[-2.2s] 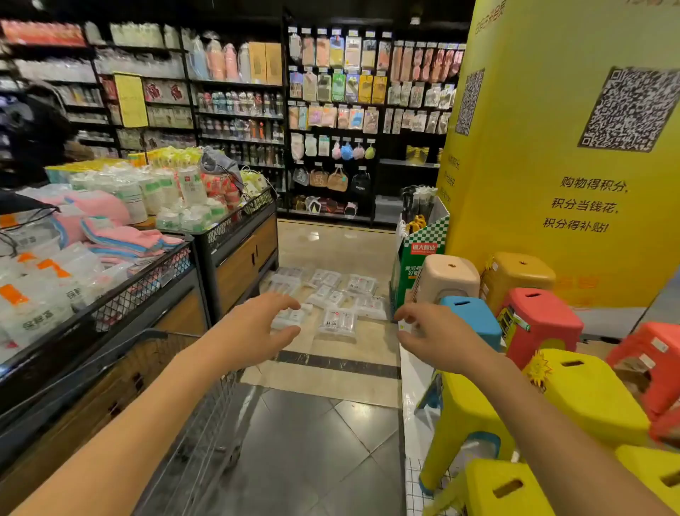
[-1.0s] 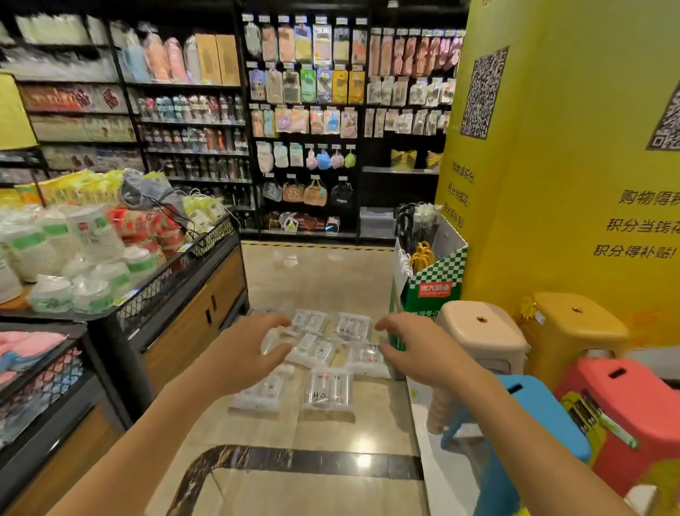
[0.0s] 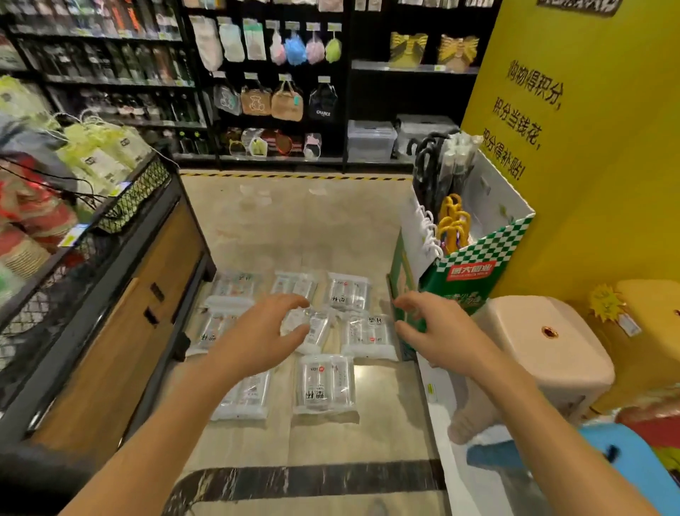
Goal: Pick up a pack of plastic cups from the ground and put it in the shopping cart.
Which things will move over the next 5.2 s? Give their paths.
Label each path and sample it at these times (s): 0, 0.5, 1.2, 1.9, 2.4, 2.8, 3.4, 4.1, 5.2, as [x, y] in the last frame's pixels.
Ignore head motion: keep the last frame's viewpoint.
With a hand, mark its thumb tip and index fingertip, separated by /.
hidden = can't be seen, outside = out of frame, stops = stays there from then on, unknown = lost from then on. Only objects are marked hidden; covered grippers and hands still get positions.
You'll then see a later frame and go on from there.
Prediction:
clear pack of plastic cups: [326, 384] [326, 384] [326, 381] [308, 314] [228, 162] [110, 156] outside hidden hidden
left hand: [308, 325]/[310, 300] [322, 285]/[319, 273] [309, 368]/[304, 354] [289, 304]/[280, 287] [197, 144]/[178, 131] [69, 144]/[18, 123] unknown
right hand: [395, 321]/[390, 301] [369, 279]/[368, 269] [340, 366]/[343, 352] [321, 296]/[322, 280] [254, 139]/[252, 120] [139, 117]/[121, 93] outside unknown

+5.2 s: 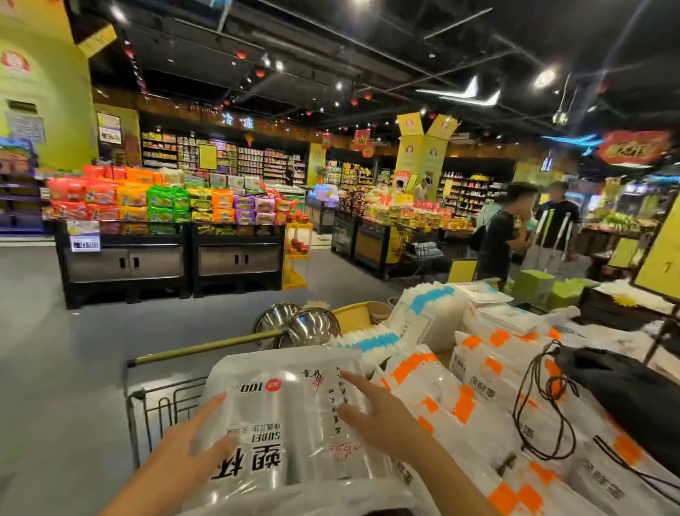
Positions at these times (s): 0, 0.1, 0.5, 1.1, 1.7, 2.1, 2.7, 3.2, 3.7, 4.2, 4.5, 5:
clear pack of plastic cups: [295, 431] [277, 411] [236, 427] [239, 508] outside stops
left hand: [241, 438]/[228, 388] [229, 417]/[218, 374] [202, 432]/[194, 398] outside/[197, 507] outside [225, 504]/[216, 486] [278, 365]/[282, 347] [453, 474]/[457, 438] unknown
right hand: [341, 403]/[342, 367] [319, 389]/[323, 358] [279, 406]/[283, 379] [269, 494]/[264, 468] outside/[266, 515] [258, 494]/[260, 479] [337, 374]/[342, 355] outside/[586, 509] unknown

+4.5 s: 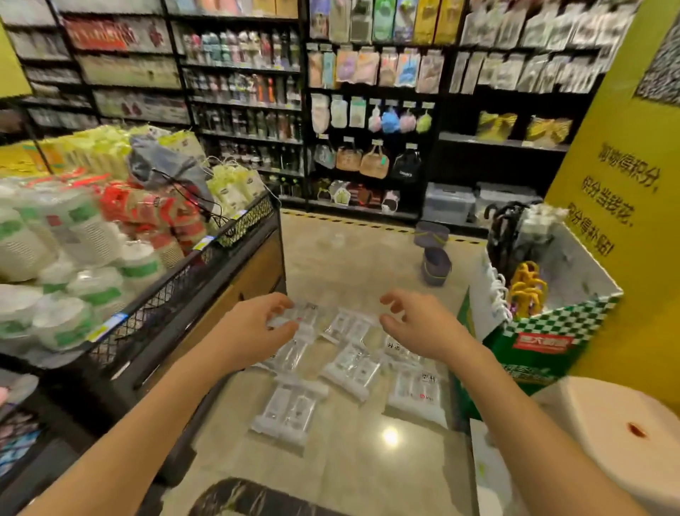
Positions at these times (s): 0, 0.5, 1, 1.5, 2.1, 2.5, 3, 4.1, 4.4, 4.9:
clear pack of plastic cups: [289, 410] [289, 410] [289, 410] [289, 410] [295, 382] [290, 271] [243, 158] outside outside outside
left hand: [296, 320]/[293, 303] [296, 292]/[291, 281] [279, 302]/[280, 294] [277, 382]/[278, 367] [277, 375]/[276, 360] [271, 262]/[265, 250] [217, 142]/[208, 129] outside unknown
right hand: [377, 315]/[379, 299] [349, 295]/[348, 285] [315, 311]/[321, 302] [304, 390]/[312, 379] [306, 379]/[314, 369] [306, 264]/[314, 255] [266, 141]/[272, 130] outside outside unknown

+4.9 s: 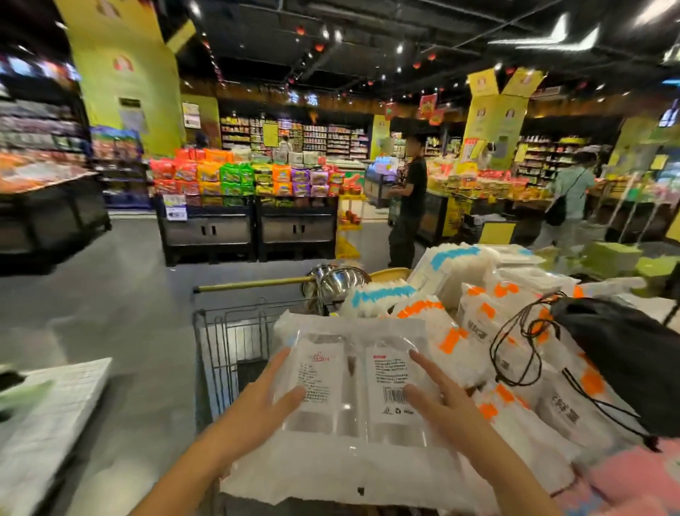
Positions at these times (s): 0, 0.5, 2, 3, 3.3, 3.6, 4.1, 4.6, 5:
clear pack of plastic cups: [356, 406] [294, 366] [273, 510] hidden hidden hidden hidden hidden hidden
left hand: [305, 383]/[293, 341] [255, 356]/[240, 327] outside/[240, 493] [256, 297]/[255, 292] [274, 294]/[278, 288] [322, 334]/[334, 327] outside unknown
right hand: [403, 383]/[407, 349] [329, 345]/[331, 320] [304, 511]/[302, 483] [286, 297]/[288, 292] [305, 295]/[311, 291] [364, 345]/[377, 333] unknown

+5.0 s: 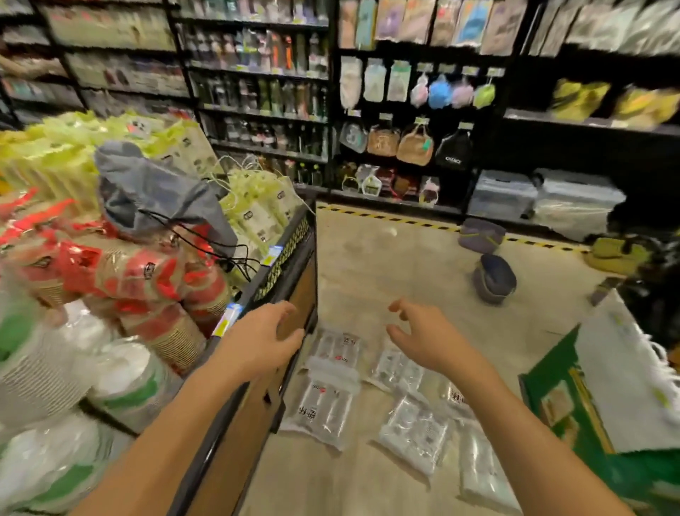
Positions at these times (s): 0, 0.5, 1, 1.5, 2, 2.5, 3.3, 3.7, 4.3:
clear pack of plastic cups: [323, 407] [323, 407] [323, 407] [325, 404] [342, 359] [359, 213] [200, 162] [46, 243] hidden
left hand: [304, 328]/[298, 308] [329, 288]/[327, 278] [331, 337]/[329, 327] [313, 389]/[312, 376] [325, 347]/[324, 334] [335, 190]/[329, 180] [152, 141]/[116, 127] outside unknown
right hand: [389, 322]/[390, 304] [381, 296]/[386, 285] [360, 344]/[366, 334] [341, 405]/[350, 393] [361, 361]/[368, 345] [390, 200]/[396, 183] [221, 127]/[208, 110] [56, 181]/[7, 158] unknown

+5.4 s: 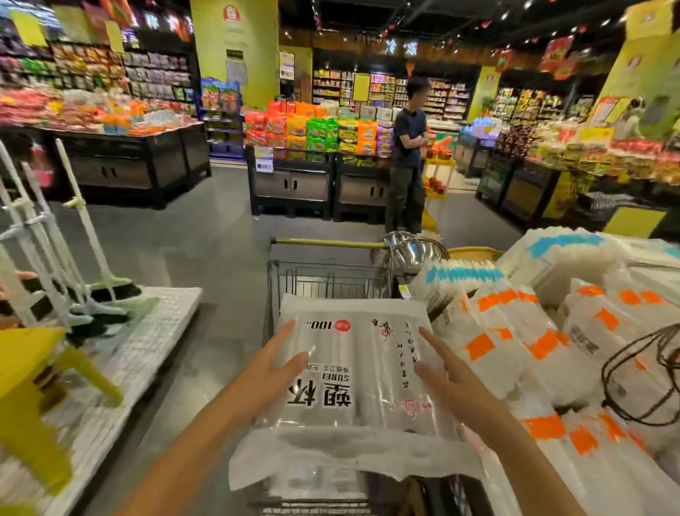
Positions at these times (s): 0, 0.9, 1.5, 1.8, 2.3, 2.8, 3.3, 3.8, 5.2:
clear pack of plastic cups: [356, 388] [326, 355] [325, 370] [320, 354] [320, 354] hidden hidden hidden hidden
left hand: [310, 350]/[298, 315] [303, 354]/[300, 335] [302, 368]/[298, 353] [305, 316]/[302, 314] [243, 239]/[236, 240] outside unknown
right hand: [415, 361]/[418, 326] [349, 354]/[353, 338] [346, 369]/[350, 355] [339, 318]/[341, 312] [279, 247]/[283, 245] [60, 274]/[58, 270] unknown

